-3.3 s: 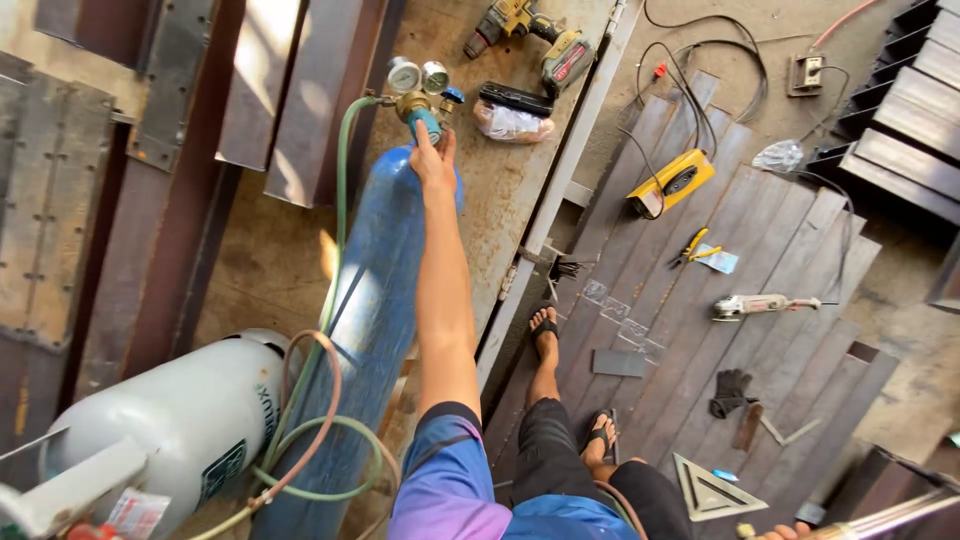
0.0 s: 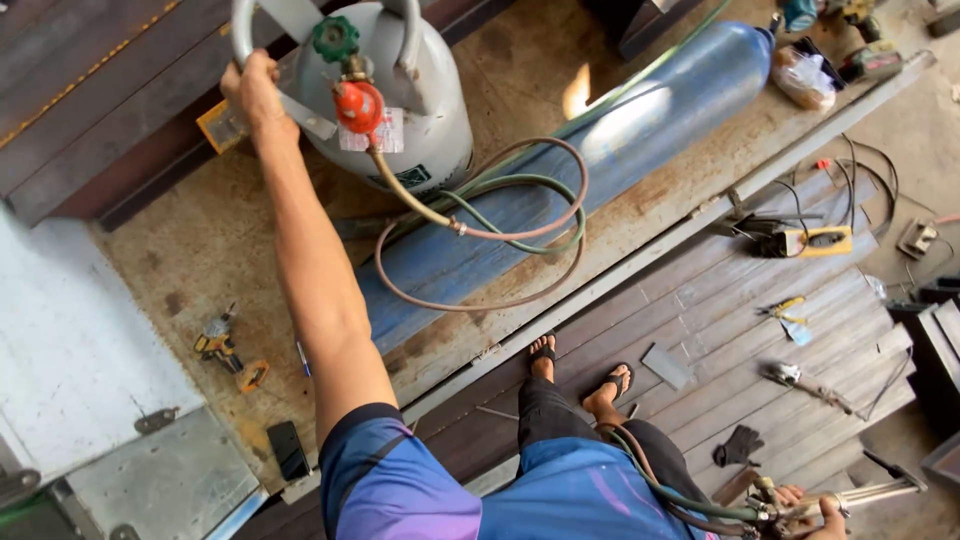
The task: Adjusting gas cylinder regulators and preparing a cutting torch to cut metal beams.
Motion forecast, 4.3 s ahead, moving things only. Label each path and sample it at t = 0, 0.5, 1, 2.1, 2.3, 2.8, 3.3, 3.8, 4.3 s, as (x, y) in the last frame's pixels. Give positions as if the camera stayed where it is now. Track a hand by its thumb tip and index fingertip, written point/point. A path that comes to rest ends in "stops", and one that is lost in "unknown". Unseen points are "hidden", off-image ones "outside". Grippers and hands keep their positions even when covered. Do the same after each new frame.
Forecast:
brass and steel cutting torch: (825, 503) (820, 518) (814, 534) outside outside (821, 532) (837, 468) (939, 432) (936, 484)
green and red twin gas hose: (648, 472) (658, 488) (668, 505) (667, 522) (679, 523) (725, 510) (744, 539) (812, 498) outside
left hand: (268, 62)/(264, 63) (247, 92)/(248, 89) (330, 110)/(322, 117) (409, 232)/(434, 229) (412, 236)/(435, 234) (544, 357)/(526, 340) outside outside (548, 477)/(549, 466)

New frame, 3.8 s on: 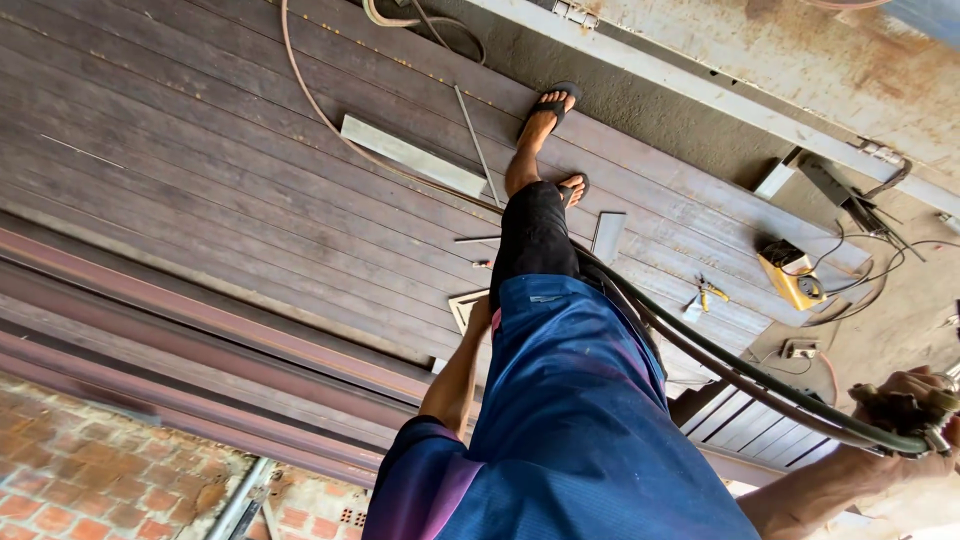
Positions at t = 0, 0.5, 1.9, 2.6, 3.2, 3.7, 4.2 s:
brass and steel cutting torch: (915, 408) (886, 424) (639, 473) (634, 458) (808, 499) outside hidden
green and red twin gas hose: (720, 363) (656, 362) (568, 388) (581, 384) (730, 414) outside hidden
left hand: (502, 296)/(502, 302) (552, 154)/(557, 150) (614, 243)/(610, 236) (591, 253)/(587, 239) (781, 296)/(770, 287) outside unknown
right hand: (959, 421)/(948, 390) (876, 448)/(875, 404) (632, 474)/(637, 457) (633, 459)/(635, 437) (790, 483)/(800, 469) outside outside

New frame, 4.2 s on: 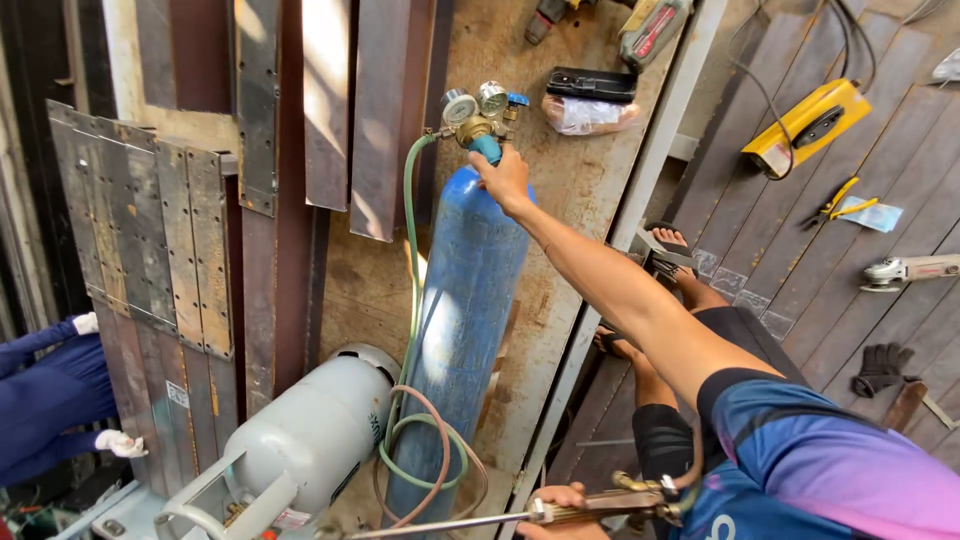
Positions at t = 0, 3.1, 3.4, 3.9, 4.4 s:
brass and steel cutting torch: hidden (599, 470) (595, 447) (582, 489) (667, 454)
green and red twin gas hose: hidden (722, 411) (707, 428) (675, 469) (690, 441)
right hand: (470, 155)/(486, 160) (523, 115)/(522, 94) (636, 345)/(616, 331) (613, 515)/(592, 470) (678, 485)/(674, 448)

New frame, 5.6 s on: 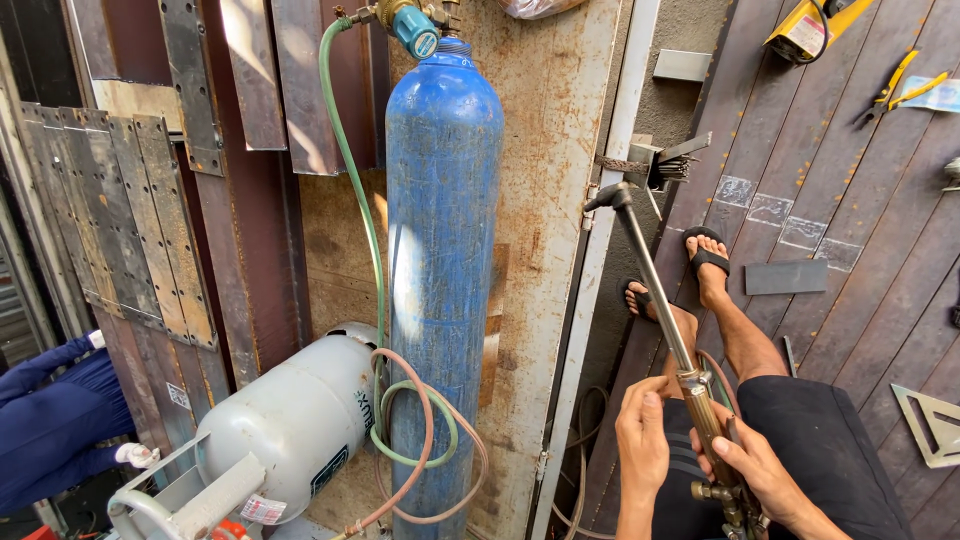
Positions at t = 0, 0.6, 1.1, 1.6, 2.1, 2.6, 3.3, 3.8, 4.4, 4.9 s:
brass and steel cutting torch: (691, 381) (685, 381) (675, 387) (663, 407) (714, 403) (812, 486) (863, 510) (833, 500) (747, 526) outside
green and red twin gas hose: (720, 378) (713, 382) (704, 390) (697, 416) outside (779, 512) (801, 537) (752, 528) outside outside
left hand: (651, 393)/(668, 379) (621, 394)/(643, 385) (611, 406)/(631, 397) (605, 428)/(617, 413) (627, 434)/(637, 420) (778, 395)/(802, 383) (849, 426)/(875, 436) (770, 454)/(778, 448) (684, 473)/(690, 467) (694, 515)/(702, 508)
right hand: (715, 436)/(693, 398) (692, 443)/(686, 397) (681, 451)/(675, 404) (669, 473)/(665, 420) (743, 465)/(713, 439) (850, 531)/(796, 526) outside outside/(814, 539) outside outside

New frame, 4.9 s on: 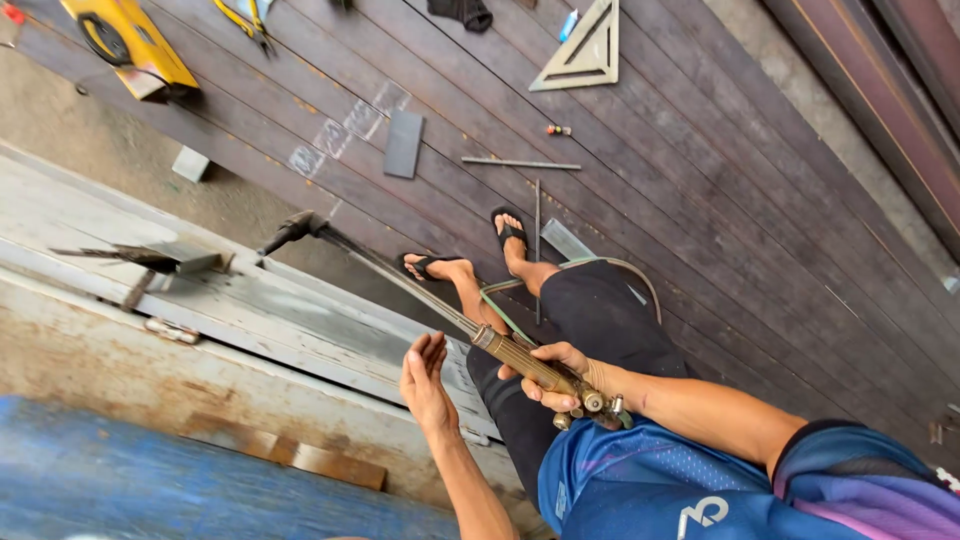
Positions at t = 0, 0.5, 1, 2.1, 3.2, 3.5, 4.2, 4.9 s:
brass and steel cutting torch: (485, 337) (527, 377) (543, 389) (532, 407) (554, 362) (677, 220) (826, 102) (829, 390)
green and red twin gas hose: (615, 264) (588, 278) (515, 313) (509, 316) (581, 328) (655, 324) (775, 342) (874, 472)
left hand: (410, 354)/(424, 337) (464, 361)/(488, 334) (483, 384)/(511, 383) (475, 405)/(501, 407) (495, 404)/(512, 381) (597, 416)/(604, 407) (766, 348)/(773, 334) (864, 349)/(862, 332)
right hand: (530, 347)/(517, 386) (571, 372)/(575, 415) (573, 402)/(581, 421) (562, 434)/(566, 444) (606, 403)/(573, 389) (721, 256)/(695, 261) (824, 97)/(809, 89) (892, 365)/(855, 383)

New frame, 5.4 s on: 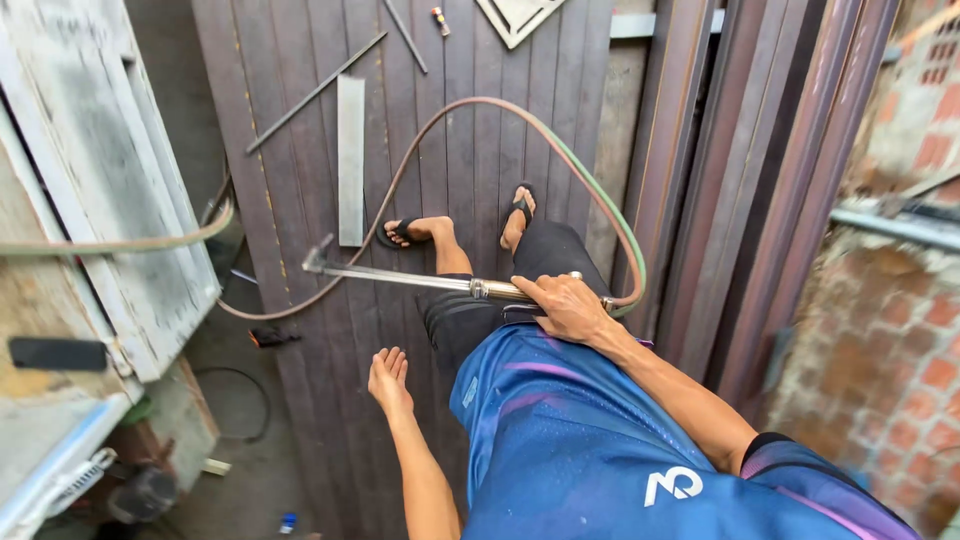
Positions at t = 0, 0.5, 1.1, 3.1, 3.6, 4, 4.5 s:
brass and steel cutting torch: (480, 288) (700, 236) (713, 240) (772, 117) outside outside outside
green and red twin gas hose: (562, 150) (709, 215) (651, 174) (737, 47) (756, 99) (904, 86) (665, 146)
small orange-topped lighter: (441, 21) (441, 21) (441, 21) outside outside outside outside
left hand: (374, 355)/(385, 349) (482, 273)/(474, 273) (491, 230)/(480, 239) outside outside (858, 21)/(818, 35) (819, 45)/(816, 87)
right hand: (535, 316)/(513, 278) (711, 282)/(713, 255) (707, 275)/(706, 266) (763, 145)/(751, 160) outside outside (909, 40)/outside

